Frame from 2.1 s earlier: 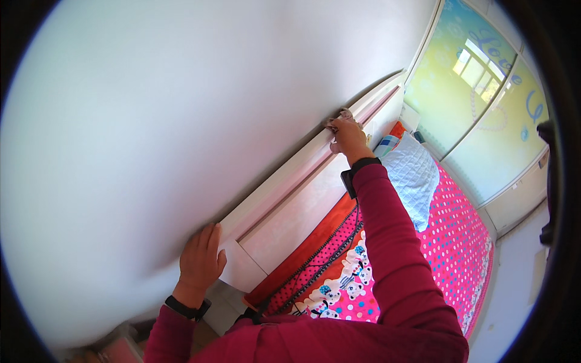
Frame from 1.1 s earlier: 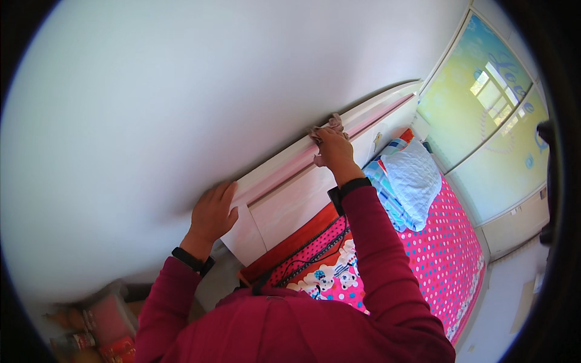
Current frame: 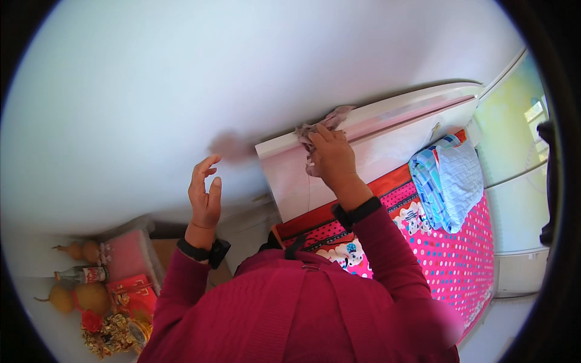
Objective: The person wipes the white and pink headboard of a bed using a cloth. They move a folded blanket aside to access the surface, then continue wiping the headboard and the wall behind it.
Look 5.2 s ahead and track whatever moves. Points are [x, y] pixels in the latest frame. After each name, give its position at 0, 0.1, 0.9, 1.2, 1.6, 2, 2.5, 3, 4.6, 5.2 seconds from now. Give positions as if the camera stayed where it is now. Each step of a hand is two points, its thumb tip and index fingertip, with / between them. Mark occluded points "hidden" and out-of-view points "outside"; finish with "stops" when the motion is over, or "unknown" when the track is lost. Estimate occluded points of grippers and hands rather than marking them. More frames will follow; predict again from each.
crumpled pinkish-brown cloth: [318, 130] [314, 131] [277, 155] [273, 154] [266, 156] [270, 160] [317, 133] [386, 109] [443, 100] [436, 107]
left hand: [219, 176]/[218, 155] [216, 178]/[214, 158] [228, 156]/[232, 137] [228, 144]/[237, 124] [232, 145]/[239, 126] [272, 145]/[281, 127] [282, 155]/[287, 128] [275, 164]/[281, 131] [234, 168]/[236, 150] [250, 162]/[258, 146]
right hand: [316, 160]/[317, 136] [307, 165]/[308, 140] [263, 183]/[260, 178] [257, 182]/[256, 181] [256, 184]/[254, 181] [269, 183]/[268, 181] [321, 144]/[326, 143] [381, 118]/[394, 113] [448, 101]/[449, 99] [442, 106]/[442, 104]

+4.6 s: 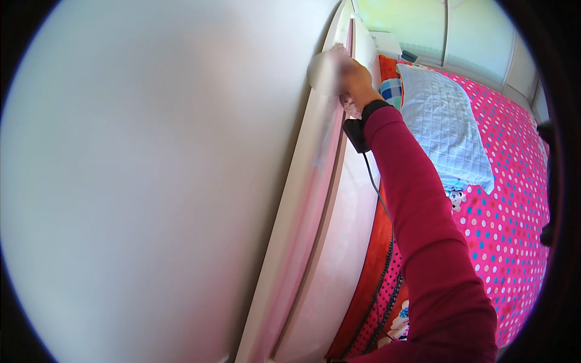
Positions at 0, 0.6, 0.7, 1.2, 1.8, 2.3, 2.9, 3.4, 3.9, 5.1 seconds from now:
crumpled pinkish-brown cloth: [338, 77] [342, 94] [341, 102] [329, 143] [310, 224] [292, 289] [282, 327] [282, 329] [319, 234] [345, 122]
right hand: [343, 71]/[341, 67] [345, 84]/[342, 80] [344, 91]/[341, 86] [332, 138]/[327, 130] [307, 233]/[303, 223] [284, 307]/[282, 296] [272, 349]/[274, 333] [284, 340]/[284, 330] [316, 247]/[322, 227] [348, 122]/[348, 111]

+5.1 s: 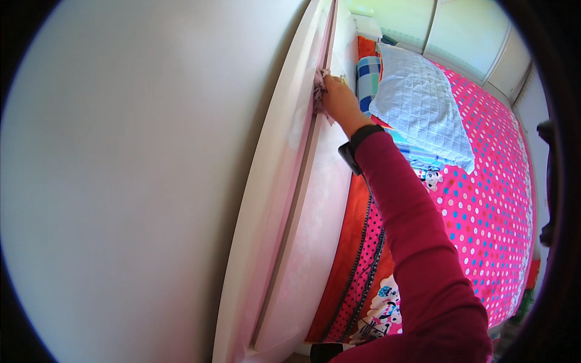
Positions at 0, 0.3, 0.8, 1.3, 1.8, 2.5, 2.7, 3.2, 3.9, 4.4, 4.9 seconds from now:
crumpled pinkish-brown cloth: [320, 91] [324, 75] [325, 70] [319, 83] [311, 115] [288, 209] [279, 234] [265, 285] [255, 316] [270, 257] [301, 164]
left hand: outside outside outside outside outside outside/[209, 359] outside/[210, 358] outside/[213, 357] outside/[209, 356] outside/[207, 357] outside/[205, 361]
right hand: [324, 91]/[324, 80] [327, 73]/[326, 63] [328, 67]/[327, 63] [323, 84]/[320, 78] [314, 127]/[310, 120] [285, 236]/[278, 225] [280, 262]/[272, 250] [271, 307]/[266, 300] [256, 337]/[251, 331] [270, 284]/[267, 267] [298, 184]/[299, 170]

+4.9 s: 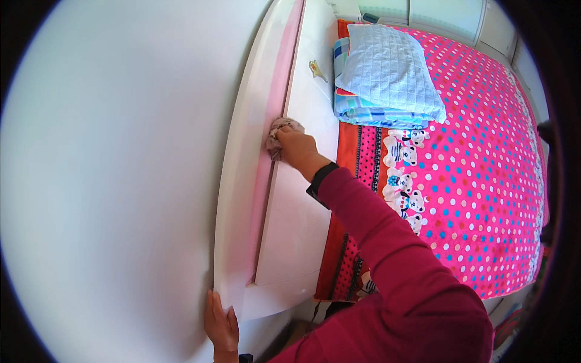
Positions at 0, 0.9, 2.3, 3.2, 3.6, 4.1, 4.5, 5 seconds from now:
crumpled pinkish-brown cloth: [280, 134] [289, 72] [287, 96] [273, 172] [265, 207] [259, 245] [258, 264] [254, 247]
left hand: [231, 310]/[215, 295] [232, 319]/[216, 305] [234, 311]/[220, 296] [233, 300]/[219, 285] [232, 300]/[218, 284] [230, 300]/[217, 284] [229, 303]/[216, 286] [230, 305]/[215, 290]
right hand: [280, 149]/[279, 139] [291, 77]/[289, 72] [288, 107]/[283, 101] [277, 189]/[271, 179] [273, 224]/[261, 215] [263, 266]/[252, 257] [260, 283]/[255, 270] [255, 250]/[254, 237]

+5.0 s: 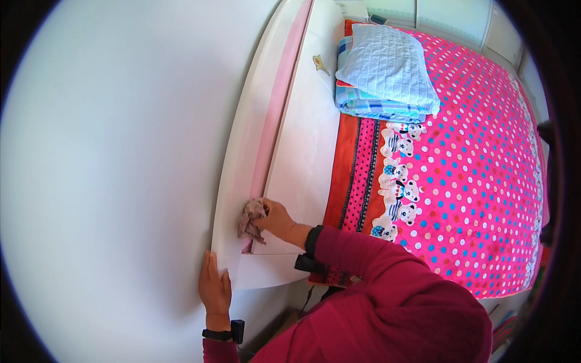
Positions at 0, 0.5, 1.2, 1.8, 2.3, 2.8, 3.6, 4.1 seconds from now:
crumpled pinkish-brown cloth: [252, 218] [277, 125] [297, 55] [295, 68] [284, 110] [273, 162] [256, 237] [271, 249]
right hand: [253, 220]/[253, 209] [276, 128]/[281, 119] [292, 57]/[301, 50] [291, 74]/[292, 64] [283, 118]/[282, 105] [272, 171]/[269, 157] [258, 258]/[250, 251] [277, 269]/[270, 262]

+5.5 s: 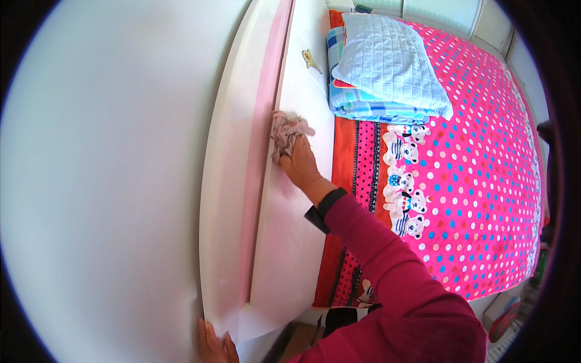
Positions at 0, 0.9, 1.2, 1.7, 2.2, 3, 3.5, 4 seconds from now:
crumpled pinkish-brown cloth: [288, 132] [298, 61] [316, 73] [335, 92] [339, 118] [333, 191] [328, 240] [321, 268]
left hand: [227, 335]/[206, 323] [227, 346]/[210, 335] [230, 348]/[211, 340] [230, 354]/[208, 344] [219, 356]/[197, 347] [218, 342]/[190, 327] [218, 336]/[196, 322] [218, 335]/[196, 320]
right hand: [285, 155]/[292, 130] [295, 64]/[300, 56] [315, 76]/[317, 70] [333, 93]/[333, 92] [337, 124]/[338, 120] [330, 202]/[333, 194] [323, 249]/[327, 243] [318, 277]/[322, 268]

